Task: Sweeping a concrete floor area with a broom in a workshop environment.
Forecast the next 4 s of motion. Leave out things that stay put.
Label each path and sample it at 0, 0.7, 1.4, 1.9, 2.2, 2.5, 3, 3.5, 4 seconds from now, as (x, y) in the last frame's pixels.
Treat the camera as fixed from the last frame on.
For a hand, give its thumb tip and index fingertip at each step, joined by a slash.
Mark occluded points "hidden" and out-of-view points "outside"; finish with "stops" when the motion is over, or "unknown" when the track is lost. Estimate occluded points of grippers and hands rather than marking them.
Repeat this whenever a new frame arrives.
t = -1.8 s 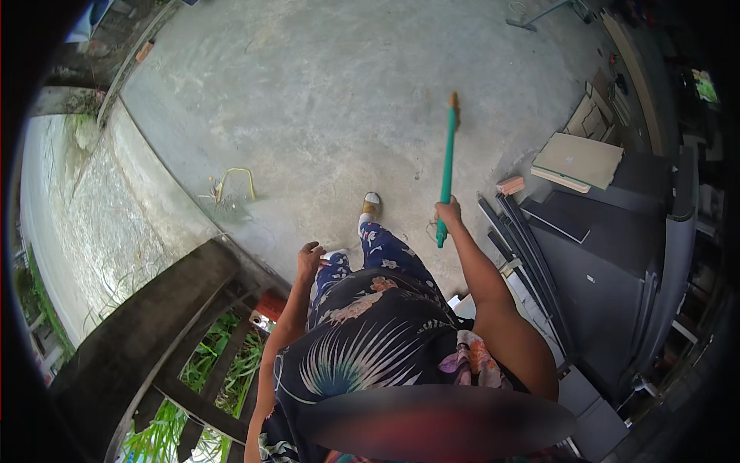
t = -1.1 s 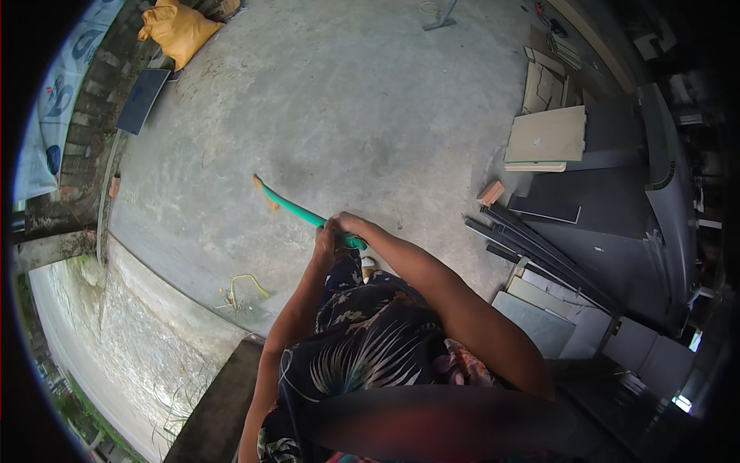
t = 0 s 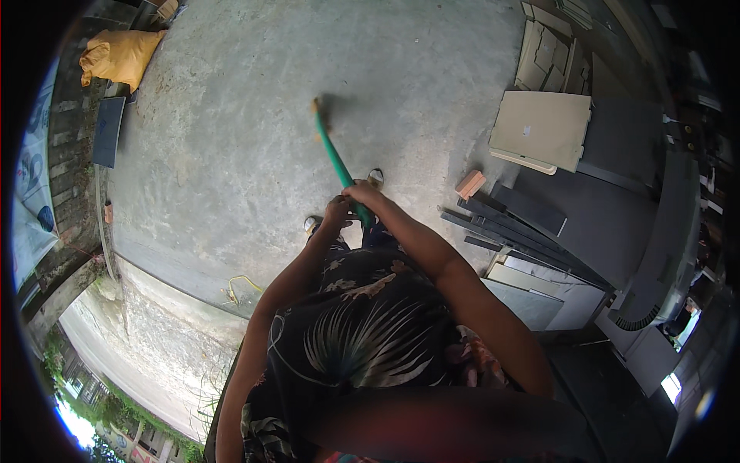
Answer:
broom with green handle: (335, 160) (463, 104) (424, 38) (416, 33) (376, 1) outside outside outside outside
left hand: (351, 202)/(351, 199) (355, 163)/(359, 164) (328, 94)/(327, 94) (336, 62)/(331, 65) (358, 37)/(351, 39) (358, 44)/(350, 46) (354, 31)/(344, 37) (358, 25)/(353, 30) (346, 37)/(341, 44)
right hand: (348, 192)/(353, 187) (444, 127)/(444, 129) (423, 74)/(426, 69) (403, 53)/(404, 58) (400, 22)/(399, 25) (462, 4)/(464, 5) outside outside (365, 8)/(367, 10)

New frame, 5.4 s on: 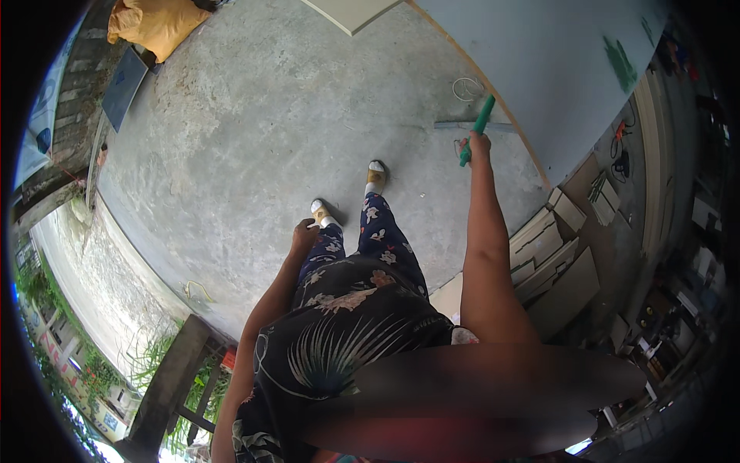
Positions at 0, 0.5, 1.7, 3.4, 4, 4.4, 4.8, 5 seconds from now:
broom with green handle: (481, 122) (417, 128) (472, 113) (340, 173) (274, 169) (261, 163) (238, 151) (308, 92)
left hand: (317, 228)/(313, 221) (335, 222)/(331, 217) (323, 230)/(319, 225) (279, 253)/(277, 247) (261, 258)/(261, 252) (250, 256)/(251, 251) (247, 248)/(248, 244) (240, 239)/(241, 235)
right hand: (470, 131)/(471, 133) (436, 174)/(436, 169) (461, 136)/(464, 136) (327, 202)/(329, 202) (307, 218)/(308, 207) (273, 197)/(276, 195) (276, 189)/(276, 176) (326, 146)/(329, 140)

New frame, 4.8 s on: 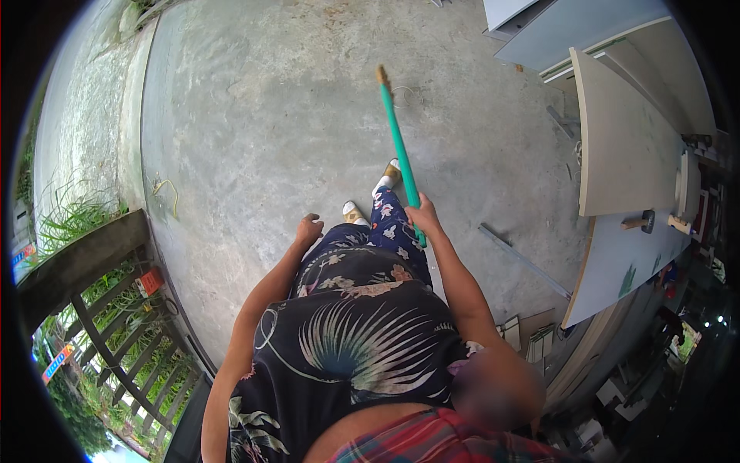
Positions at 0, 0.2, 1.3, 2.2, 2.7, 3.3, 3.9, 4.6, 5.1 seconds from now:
broom with green handle: (399, 148) (479, 163) (423, 108) (327, 87) (485, 124) (468, 93) (535, 126) (482, 72) (515, 76)
left hand: (319, 224)/(316, 219) (321, 212)/(318, 207) (408, 135)/(394, 135) (314, 113)/(301, 117) (323, 114)/(312, 111) (359, 96)/(347, 93) (368, 96)/(358, 96) (380, 86)/(371, 82) (370, 97)/(362, 96)
right hand: (408, 208)/(411, 197) (461, 209)/(465, 207) (419, 156)/(421, 150) (358, 133)/(359, 125) (460, 165)/(470, 163) (454, 122)/(455, 122) (515, 125)/(515, 127) (467, 111)/(476, 109) (498, 82)/(496, 83)

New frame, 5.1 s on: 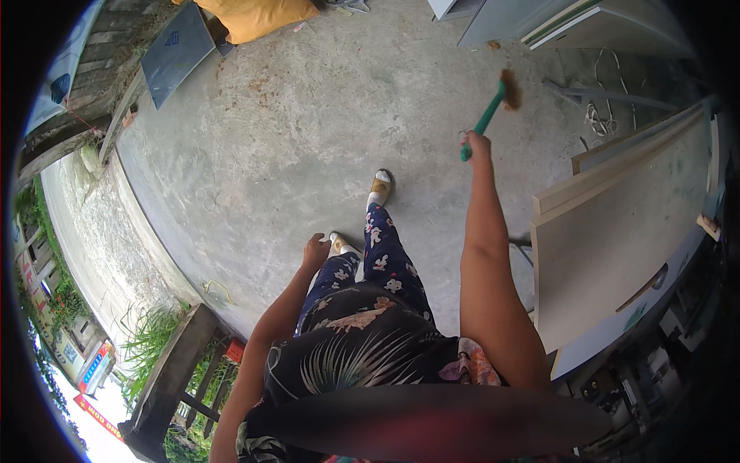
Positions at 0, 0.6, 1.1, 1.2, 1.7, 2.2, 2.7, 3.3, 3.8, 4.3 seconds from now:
broom with green handle: (488, 113) (429, 135) (365, 149) (328, 160) (422, 123) (279, 139) (398, 51) (264, 80) (309, 62) (204, 132)
left hand: (329, 242)/(323, 235) (329, 235)/(322, 229) (328, 237)/(324, 232) (326, 234)/(323, 230) (302, 226)/(297, 221) (268, 209)/(265, 205) (266, 200)/(263, 198) (264, 168)/(262, 167) (261, 186)/(260, 188) (243, 201)/(244, 201)
right hand: (467, 134)/(466, 136) (436, 204)/(438, 196) (367, 197)/(370, 194) (356, 202)/(358, 201) (408, 161)/(412, 163) (312, 170)/(315, 174) (405, 92)/(409, 92) (291, 107)/(294, 103) (299, 92)/(303, 92) (229, 152)/(233, 146)

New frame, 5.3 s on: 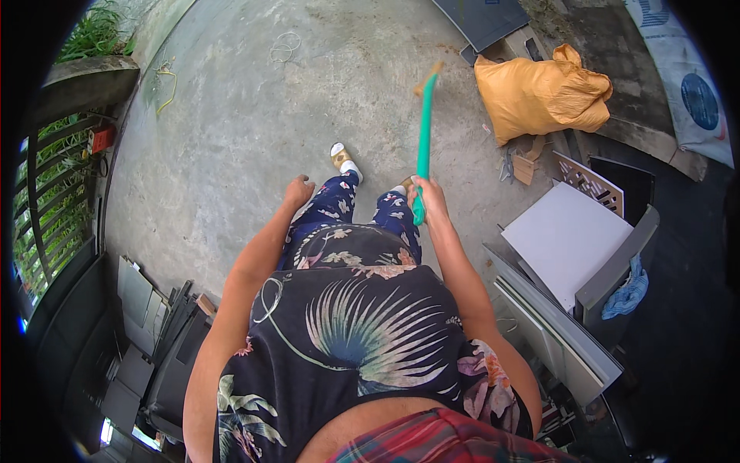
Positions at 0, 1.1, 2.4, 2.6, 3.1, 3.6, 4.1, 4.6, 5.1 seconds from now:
broom with green handle: (424, 139) (433, 152) (479, 84) (478, 73) (456, 48) outside (432, 21) outside outside
left hand: (312, 184)/(305, 178) (302, 176)/(295, 171) (353, 143)/(346, 144) (354, 147)/(346, 147) (358, 145)/(350, 147) (331, 137)/(326, 141) (311, 86)/(307, 92) (285, 96)/(282, 104) (274, 42)/(270, 52)
right hand: (416, 179)/(417, 180) (424, 194)/(424, 194) (480, 105)/(481, 107) (475, 68)/(476, 69) (462, 85)/(466, 85) (405, 7)/(408, 9) (434, 23)/(437, 25) outside outside

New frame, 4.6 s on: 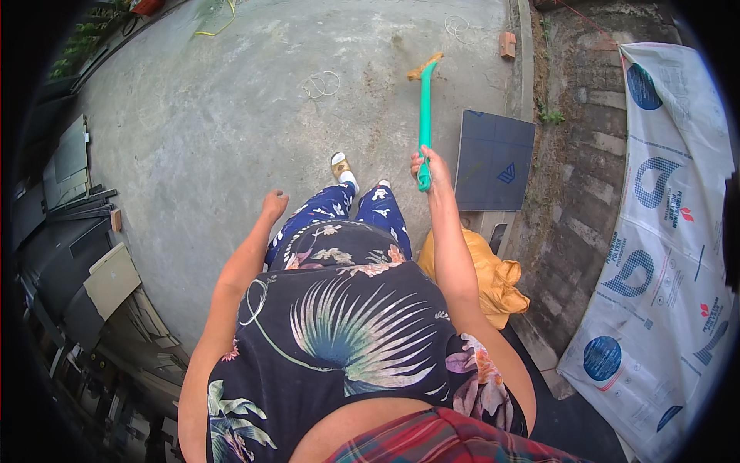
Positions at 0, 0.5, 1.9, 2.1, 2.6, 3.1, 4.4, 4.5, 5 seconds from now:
broom with green handle: (425, 119) (454, 176) (495, 21) (477, 14) (376, 111) (335, 169) (389, 51) (387, 83) (428, 25)
left hand: (286, 197)/(280, 195) (297, 148)/(291, 147) (352, 118)/(343, 120) (357, 128)/(349, 130) (370, 209)/(364, 212) (347, 227)/(344, 229) (360, 198)/(356, 201) (358, 199)/(356, 203) (353, 194)/(349, 197)
right hand: (423, 148)/(421, 152) (449, 167)/(449, 166) (496, 36)/(492, 42) (472, 46)/(471, 48) (406, 134)/(410, 136) (374, 162)/(379, 159) (426, 66)/(424, 63) (431, 87)/(425, 85) (456, 45)/(454, 41)

